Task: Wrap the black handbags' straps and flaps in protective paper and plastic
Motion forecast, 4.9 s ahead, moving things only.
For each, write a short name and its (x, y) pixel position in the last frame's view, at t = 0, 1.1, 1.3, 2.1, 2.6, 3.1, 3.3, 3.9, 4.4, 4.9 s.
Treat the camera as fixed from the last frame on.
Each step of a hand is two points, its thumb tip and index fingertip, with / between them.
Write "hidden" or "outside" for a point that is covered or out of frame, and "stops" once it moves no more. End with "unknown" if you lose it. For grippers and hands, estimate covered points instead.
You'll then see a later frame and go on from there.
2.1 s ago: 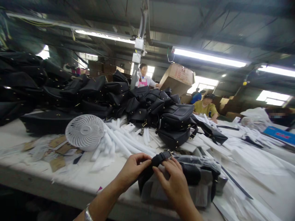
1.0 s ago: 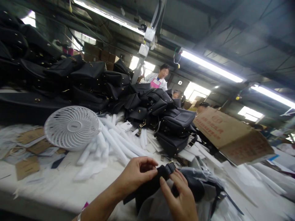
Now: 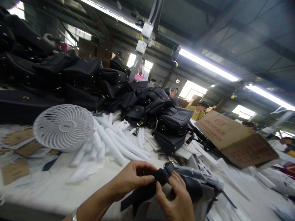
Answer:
black handbag wrapped in white paper: (177, 195) (184, 194) (179, 198) (184, 202) (197, 207) outside outside outside outside outside
left hand: (156, 180)/(158, 172) (155, 173)/(155, 167) (155, 179)/(152, 162) (173, 170)/(166, 158) (186, 147)/(178, 137) (181, 144)/(177, 141) (180, 147)/(178, 148) (189, 162)/(186, 152) (184, 141)/(178, 137) (184, 150)/(175, 147)
right hand: (158, 182)/(158, 174) (160, 182)/(158, 170) (180, 186)/(174, 174) (211, 192)/(212, 177) (221, 177)/(218, 162) (184, 158)/(181, 142) (193, 168)/(183, 146) (188, 170)/(181, 150) (175, 157)/(175, 135) (185, 162)/(182, 142)

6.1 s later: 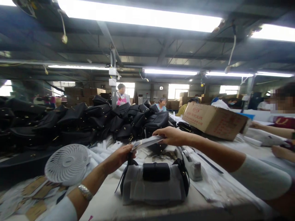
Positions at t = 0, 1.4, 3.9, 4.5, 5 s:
black handbag wrapped in white paper: (154, 180) (158, 180) (152, 160) (152, 160) (148, 163)
translucent plastic strap sleeve: hidden hidden (213, 180) (197, 193) (165, 184)
left hand: (133, 145)/(136, 150) (136, 137)/(142, 141) unknown
right hand: (160, 142)/(153, 139) (174, 153)/(169, 141) (210, 166)/(209, 167) (203, 185)/(200, 190) (173, 174)/(170, 158)

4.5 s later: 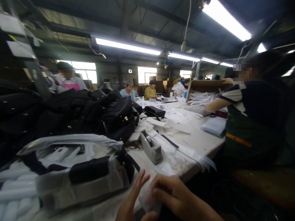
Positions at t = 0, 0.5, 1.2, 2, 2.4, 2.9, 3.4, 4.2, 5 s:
black handbag wrapped in white paper: (85, 178) (82, 182) (87, 185) (64, 208) (64, 211) (70, 205) (78, 195) (86, 188) (64, 205)
translucent plastic strap sleeve: (148, 198) (112, 201) (68, 204) outside outside outside outside outside outside
right hand: (154, 187)/(152, 193) (129, 173)/(128, 153) (130, 202)/(129, 194) outside outside outside outside (113, 206)/(113, 208) outside

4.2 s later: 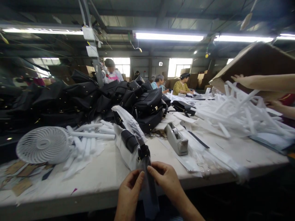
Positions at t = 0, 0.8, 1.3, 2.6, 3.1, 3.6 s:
black handbag wrapped in white paper: (132, 146) (123, 150) (122, 148) (119, 152) stops
translucent plastic strap sleeve: (148, 190) (127, 202) (127, 203) (124, 186) (121, 201) (121, 209)
left hand: (145, 172)/(144, 171) (124, 173)/(125, 172) (126, 176)/(127, 174) (123, 204)/(130, 188) unknown
right hand: (147, 166)/(146, 168) (129, 176)/(126, 178) (127, 173)/(128, 181) (123, 181)/(123, 187) (124, 174)/(128, 189) (123, 173)/(128, 190)

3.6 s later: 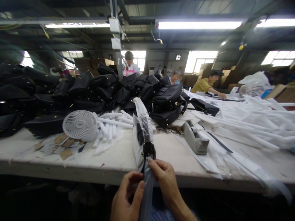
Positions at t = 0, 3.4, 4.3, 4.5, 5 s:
translucent plastic strap sleeve: (147, 187) (149, 172) (148, 174) (148, 175) (150, 179)
left hand: (143, 179)/(141, 176) (153, 169)/(147, 164) (150, 172)/(147, 169) (150, 173)/(149, 176) (152, 172)/(153, 179)
right hand: (149, 159)/(152, 174) (159, 172)/(159, 176) (154, 166)/(151, 168) (151, 167)/(151, 169) (146, 166)/(146, 169)

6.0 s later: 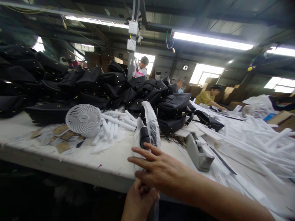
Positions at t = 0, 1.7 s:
black handbag wrapped in white paper: (147, 136) (157, 148)
translucent plastic strap sleeve: (155, 207) (185, 179)
right hand: (143, 182)/(139, 180) (169, 154)/(164, 152)

